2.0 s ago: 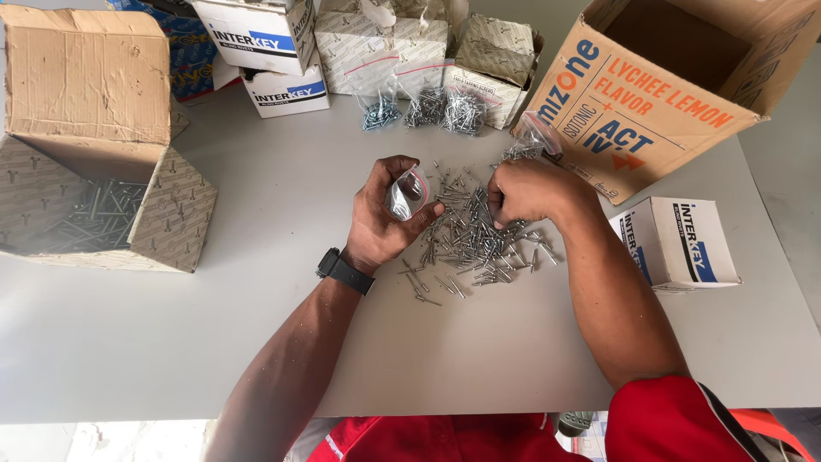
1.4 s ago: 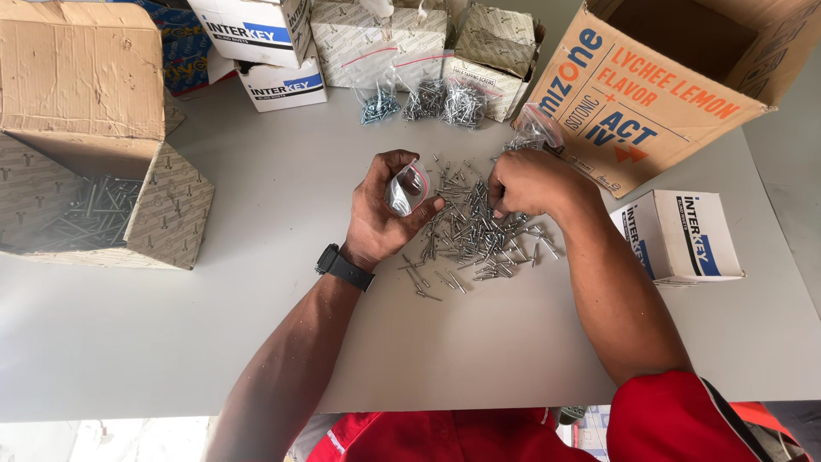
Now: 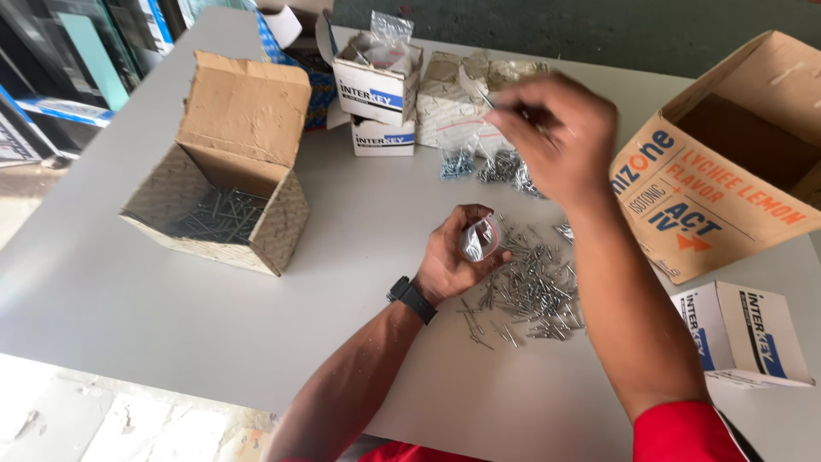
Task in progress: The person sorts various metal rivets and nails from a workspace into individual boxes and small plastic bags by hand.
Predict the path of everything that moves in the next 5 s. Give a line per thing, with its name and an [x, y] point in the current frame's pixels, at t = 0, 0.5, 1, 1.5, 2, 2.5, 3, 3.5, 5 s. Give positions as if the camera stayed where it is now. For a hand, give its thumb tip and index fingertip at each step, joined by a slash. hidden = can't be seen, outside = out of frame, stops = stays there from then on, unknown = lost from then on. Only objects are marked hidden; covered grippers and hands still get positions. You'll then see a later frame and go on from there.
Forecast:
left hand: [509, 257]/[486, 216] [502, 257]/[484, 212] [497, 241]/[474, 204] [498, 243]/[476, 204] [501, 247]/[482, 208] [504, 248]/[484, 209] [505, 249]/[486, 209] [510, 255]/[490, 211] [510, 257]/[492, 214]
right hand: [489, 110]/[498, 103] [446, 30]/[448, 24] [548, 248]/[542, 244] [551, 252]/[549, 248] [553, 245]/[552, 245] [552, 268]/[544, 263] [536, 272]/[532, 273] [536, 251]/[536, 250] [553, 275]/[557, 277]

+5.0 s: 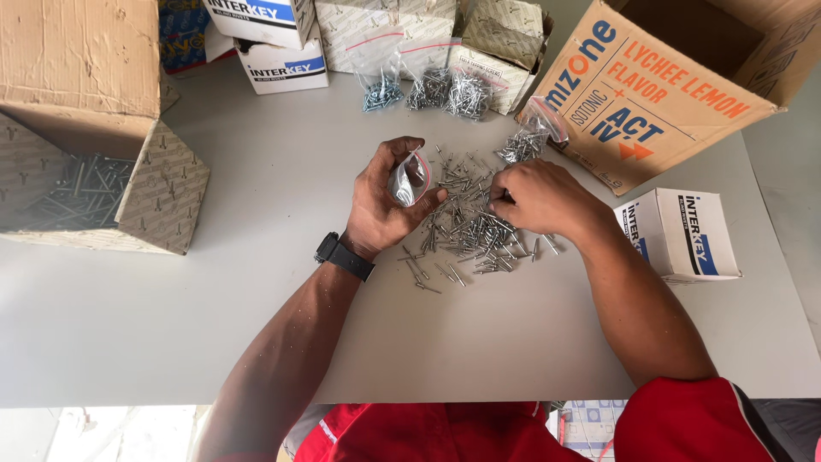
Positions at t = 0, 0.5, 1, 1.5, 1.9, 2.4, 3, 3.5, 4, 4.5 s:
right hand: [495, 204]/[500, 206] [440, 167]/[439, 162] [491, 221]/[491, 222] [493, 213]/[489, 216] [501, 228]/[497, 226] [449, 180]/[446, 175] [469, 199]/[468, 195] [484, 213]/[484, 218] [485, 192]/[483, 187] outside

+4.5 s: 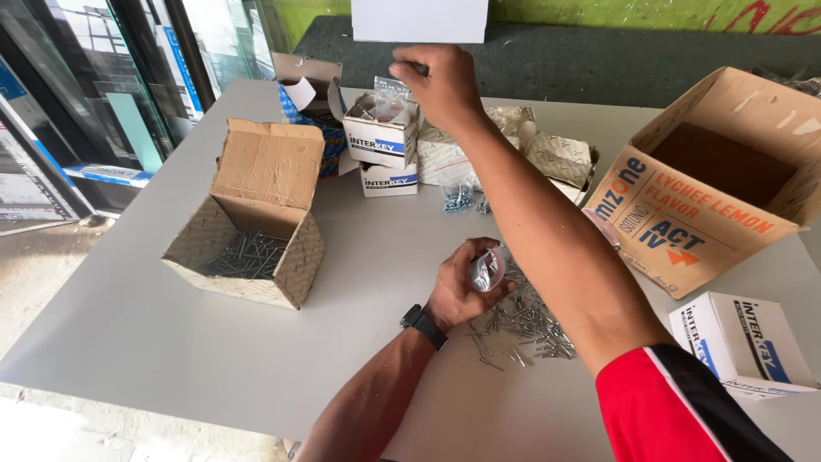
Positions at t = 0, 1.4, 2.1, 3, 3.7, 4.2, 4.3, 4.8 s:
right hand: [391, 69]/[394, 51] [573, 322]/[575, 325] [553, 305]/[550, 307] [538, 272]/[537, 267] [527, 308]/[526, 307] [537, 312]/[536, 309] [542, 304]/[541, 303] [541, 326]/[539, 327]

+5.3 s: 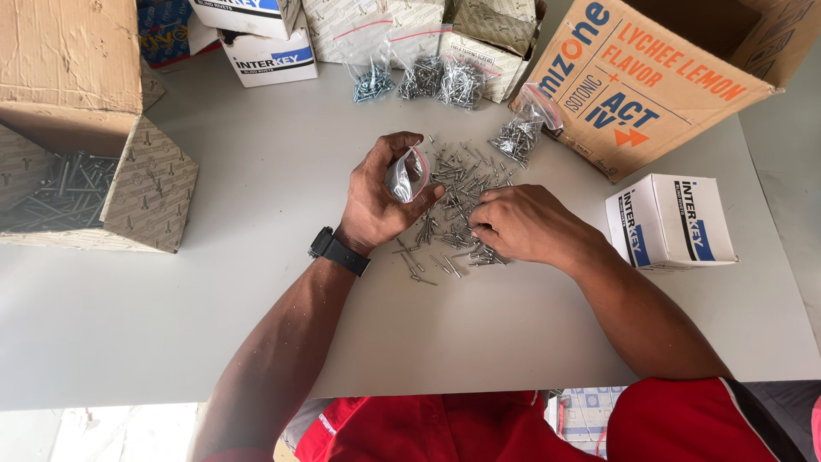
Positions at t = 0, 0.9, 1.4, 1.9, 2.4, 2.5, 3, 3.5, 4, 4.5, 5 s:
right hand: [480, 228]/[491, 236] [474, 224]/[472, 220] [465, 241]/[468, 245] [442, 236]/[436, 231] [428, 251]/[425, 247] [444, 236]/[440, 231] [417, 162]/[412, 154] [418, 165]/[407, 144] [500, 232]/[492, 226] [450, 172]/[449, 167] [513, 224]/[513, 220]

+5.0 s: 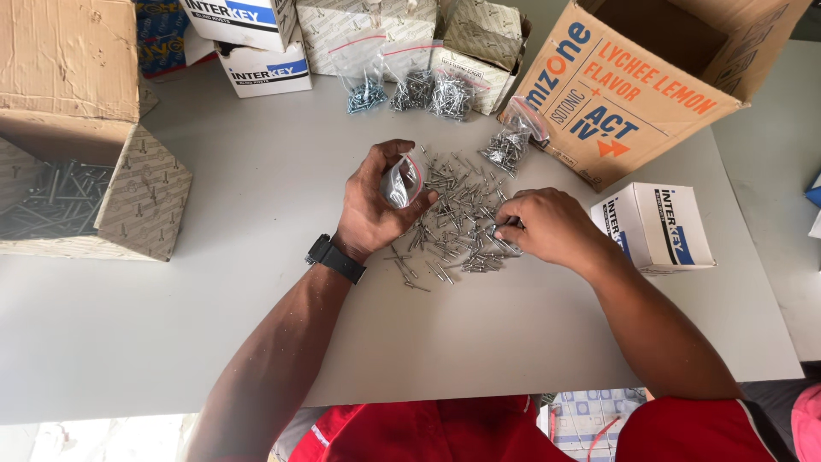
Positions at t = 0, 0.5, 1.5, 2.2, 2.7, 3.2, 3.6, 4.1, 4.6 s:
small zip bag with a few screws: [402, 184] [320, 149] [302, 113] stops
zip bag of blue screws: [364, 90] [364, 90] [368, 87] [374, 145] [370, 164] [380, 162] [390, 167] [389, 165] [393, 172]
left hand: [437, 195]/[410, 146] [319, 123]/[317, 102] [374, 104]/[315, 64] [361, 128]/[363, 126] [368, 140]/[369, 149] [413, 172]/[359, 118] [419, 179]/[375, 122] [417, 180]/[377, 120] [417, 181]/[387, 123]
right hand: [505, 231]/[504, 228] [508, 226]/[502, 221] [495, 228]/[500, 227] [503, 207]/[500, 196] [383, 152]/[381, 130] [380, 142]/[388, 144] [398, 150]/[395, 135] [410, 157]/[391, 144] [410, 165]/[398, 168]

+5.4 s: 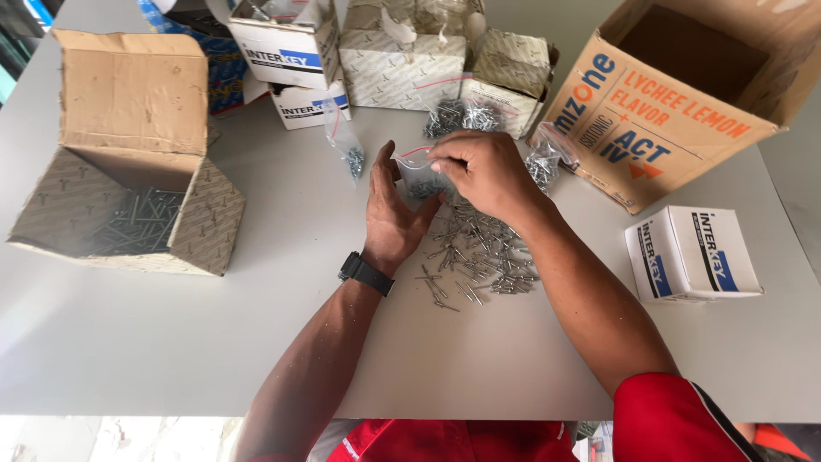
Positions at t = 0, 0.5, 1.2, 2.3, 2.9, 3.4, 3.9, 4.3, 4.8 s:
zip bag of blue screws: [421, 178] [396, 109] stops
pile of loose metal rivets: [482, 249] [482, 249] [497, 240] [477, 254] [479, 243] [475, 249] [476, 251] [471, 248] [463, 252]
left hand: [439, 194]/[388, 144] [402, 185]/[375, 147] [484, 234]/[476, 196] [446, 312]/[442, 229] [418, 261]/[415, 221] [451, 249]/[454, 236] [453, 256]/[453, 259] [446, 238]/[446, 229] [252, 92]/[209, 35]
right hand: [432, 160]/[429, 157] [419, 84]/[416, 54] [485, 305]/[528, 218] [489, 332]/[475, 211] [477, 308]/[476, 211] [458, 287]/[459, 220] [459, 290]/[456, 225] [454, 279]/[448, 227] [465, 279]/[446, 242]

